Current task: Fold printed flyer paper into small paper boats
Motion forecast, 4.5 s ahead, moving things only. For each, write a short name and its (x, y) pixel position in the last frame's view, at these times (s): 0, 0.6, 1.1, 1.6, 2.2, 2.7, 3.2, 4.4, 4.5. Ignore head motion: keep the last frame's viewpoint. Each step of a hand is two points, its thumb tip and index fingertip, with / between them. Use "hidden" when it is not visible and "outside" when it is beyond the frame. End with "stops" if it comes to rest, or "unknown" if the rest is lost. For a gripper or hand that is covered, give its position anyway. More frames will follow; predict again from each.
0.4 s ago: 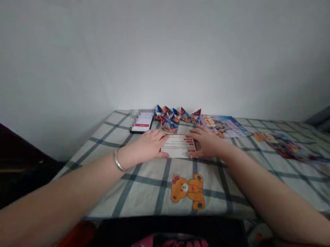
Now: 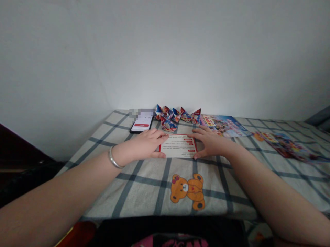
red and white printed flyer: (178, 146) (177, 146) (176, 139) (177, 138) (177, 136) stops
left hand: (165, 156)/(169, 137) (171, 158)/(173, 148) (173, 150)/(170, 148) (174, 145)/(172, 147) (170, 142)/(168, 144) (166, 136)/(165, 138) (167, 137)/(167, 138) (164, 138)/(164, 139) (164, 138)/(164, 139)
right hand: (194, 159)/(188, 136) (183, 158)/(177, 150) (183, 146)/(181, 147) (181, 145)/(180, 146) (187, 142)/(185, 143) (193, 136)/(192, 136) (188, 137)/(186, 139) (194, 139)/(194, 139) (195, 138)/(196, 139)

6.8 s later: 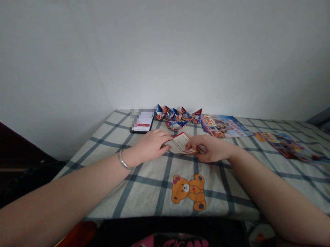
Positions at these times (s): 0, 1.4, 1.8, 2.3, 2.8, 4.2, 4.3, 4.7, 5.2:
red and white printed flyer: (180, 143) (184, 154) (183, 153) (181, 149) (181, 145) (178, 144) stops
left hand: (170, 145)/(173, 142) (168, 149)/(171, 148) (171, 147)/(173, 147) (173, 143)/(173, 140) (171, 138)/(171, 137) (169, 137)/(170, 133) stops
right hand: (198, 155)/(198, 155) (187, 149)/(187, 149) (185, 147)/(186, 146) (184, 142)/(183, 139) (186, 138)/(184, 136) (186, 139)/(186, 137) (186, 138)/(186, 137) (185, 143)/(183, 134) (186, 139)/(185, 134)

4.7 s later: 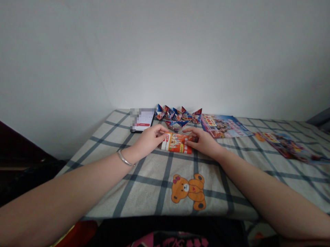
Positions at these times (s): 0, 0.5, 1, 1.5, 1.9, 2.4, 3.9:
left hand: (168, 135)/(168, 134) (169, 135)/(170, 133) (171, 139)/(171, 137) (169, 137)/(168, 136) (167, 138)/(168, 138) (167, 138)/(168, 138) (173, 147)/(169, 143)
right hand: (185, 143)/(183, 134) (186, 138)/(185, 134) (183, 141)/(181, 139) (186, 138)/(185, 137) (186, 140)/(185, 138) (186, 140)/(184, 139) (179, 147)/(184, 143)

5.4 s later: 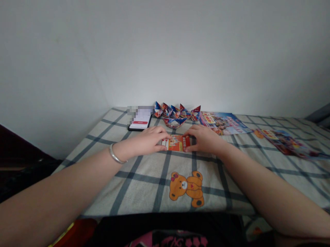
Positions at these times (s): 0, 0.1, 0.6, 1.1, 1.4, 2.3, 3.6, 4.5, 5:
red and white printed flyer: (176, 143) (176, 143) (176, 143) (177, 143) (177, 142) (179, 137) (173, 137) (177, 141) (177, 140)
left hand: (165, 148)/(169, 139) (164, 148)/(170, 139) (162, 147)/(171, 139) (167, 147)/(173, 137) (167, 145)/(176, 134) (171, 147)/(177, 144) (165, 135)/(171, 127) (169, 149)/(173, 151) (170, 153)/(175, 157)
right hand: (185, 151)/(184, 137) (186, 151)/(184, 137) (188, 150)/(185, 136) (183, 152)/(180, 135) (183, 149)/(181, 135) (188, 133)/(185, 135) (180, 147)/(177, 144) (192, 150)/(186, 153) (185, 144)/(186, 147)

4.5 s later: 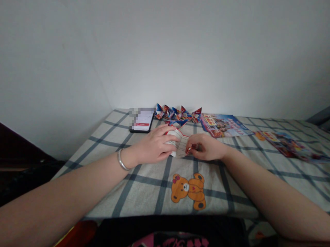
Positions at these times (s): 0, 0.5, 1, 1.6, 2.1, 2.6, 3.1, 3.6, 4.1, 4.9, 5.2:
red and white printed flyer: (179, 143) (178, 142) (178, 140) (178, 141) (177, 136) stops
left hand: (170, 151)/(175, 153) (172, 155)/(176, 158) (171, 155)/(175, 158) (175, 158)/(178, 159) (172, 149)/(177, 148) (171, 150)/(177, 150) (171, 151)/(177, 150) (170, 151)/(176, 151) (169, 154)/(170, 154) stops
right hand: (193, 152)/(187, 155) (186, 146)/(188, 148) (184, 145)/(184, 146) (184, 145)/(184, 144) (187, 148)/(182, 144) (185, 146)/(183, 146) (185, 147)/(180, 146) (184, 147)/(181, 147) (184, 148)/(177, 150) (188, 148)/(182, 152) (192, 147)/(185, 151)

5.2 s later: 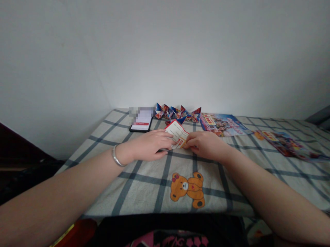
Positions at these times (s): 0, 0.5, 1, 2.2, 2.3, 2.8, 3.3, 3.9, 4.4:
left hand: (167, 152)/(171, 152) (167, 152)/(172, 150) (168, 150)/(174, 148) (170, 151)/(175, 149) (171, 152)/(175, 149) (172, 151)/(171, 150) (169, 139)/(171, 138) (171, 136)/(172, 131) (163, 129)/(162, 115)
right hand: (191, 146)/(184, 150) (197, 147)/(188, 150) (199, 147)/(192, 149) (188, 146)/(189, 145) (186, 146)/(189, 147) (182, 152)/(183, 150) (186, 142)/(182, 134) (188, 137)/(187, 135) (188, 133)/(188, 132)

